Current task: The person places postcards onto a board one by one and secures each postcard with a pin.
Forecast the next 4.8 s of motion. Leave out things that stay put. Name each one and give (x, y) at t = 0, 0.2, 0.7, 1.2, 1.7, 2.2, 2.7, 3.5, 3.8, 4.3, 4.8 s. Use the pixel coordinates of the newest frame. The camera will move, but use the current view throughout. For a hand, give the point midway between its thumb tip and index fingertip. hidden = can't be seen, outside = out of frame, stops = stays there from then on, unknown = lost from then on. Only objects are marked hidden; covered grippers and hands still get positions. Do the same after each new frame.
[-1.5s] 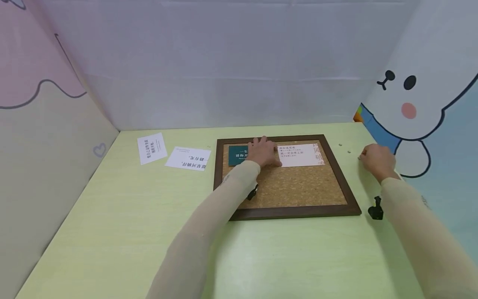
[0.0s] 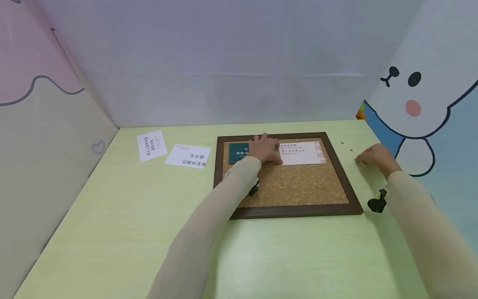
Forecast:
small metal thumbtack: (356, 160) (356, 161) (358, 159) (355, 159) (355, 160) (350, 154) (341, 146) (327, 143) (320, 143) stops
right hand: (357, 160) (359, 160) (362, 158) (360, 160) (359, 160) (352, 153) (342, 145) (328, 142) (321, 143) (318, 143) (317, 144)

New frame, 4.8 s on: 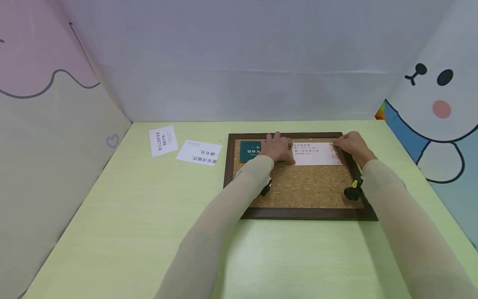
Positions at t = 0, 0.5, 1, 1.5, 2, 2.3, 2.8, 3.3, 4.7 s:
left hand: (293, 154) (293, 154) (293, 154) (293, 154) (293, 154) (293, 154) (293, 153) (272, 142) (159, 151)

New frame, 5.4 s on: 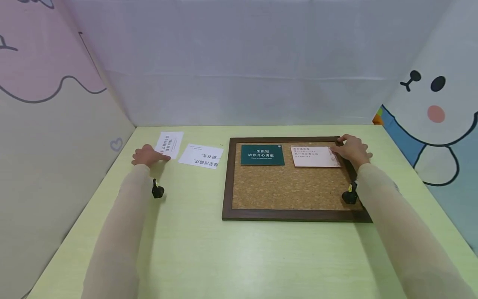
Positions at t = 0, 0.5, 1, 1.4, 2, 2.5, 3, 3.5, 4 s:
white postcard with two lines of dark text: (169, 145) (169, 145) (168, 146) (168, 144) (164, 141) (161, 137) (167, 135) (187, 133) (213, 135)
left hand: (159, 156) (157, 157) (156, 157) (154, 155) (145, 149) (142, 143) (145, 140) (163, 135) (187, 133)

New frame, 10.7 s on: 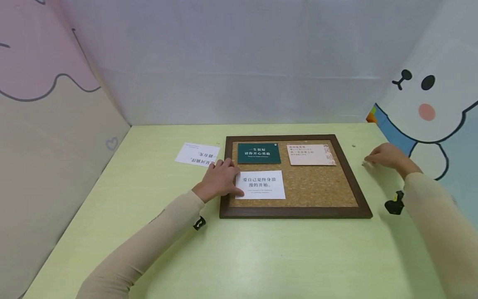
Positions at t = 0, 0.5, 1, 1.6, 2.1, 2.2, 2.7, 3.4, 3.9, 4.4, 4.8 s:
small metal thumbtack: (363, 164) (361, 164) (364, 165) (365, 163) (362, 157) (361, 156) (362, 152) (327, 154) (294, 159) (277, 168) (275, 171)

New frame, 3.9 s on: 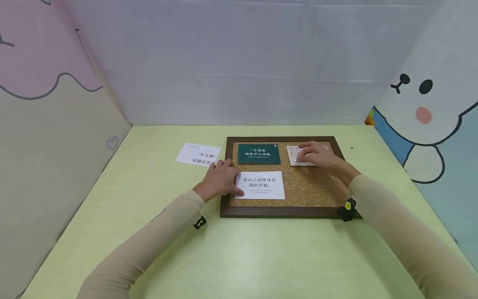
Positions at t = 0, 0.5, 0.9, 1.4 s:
small metal thumbtack: (297, 160) (281, 169) (279, 172) (279, 173)
right hand: (297, 160) (283, 168) (281, 172) (280, 172)

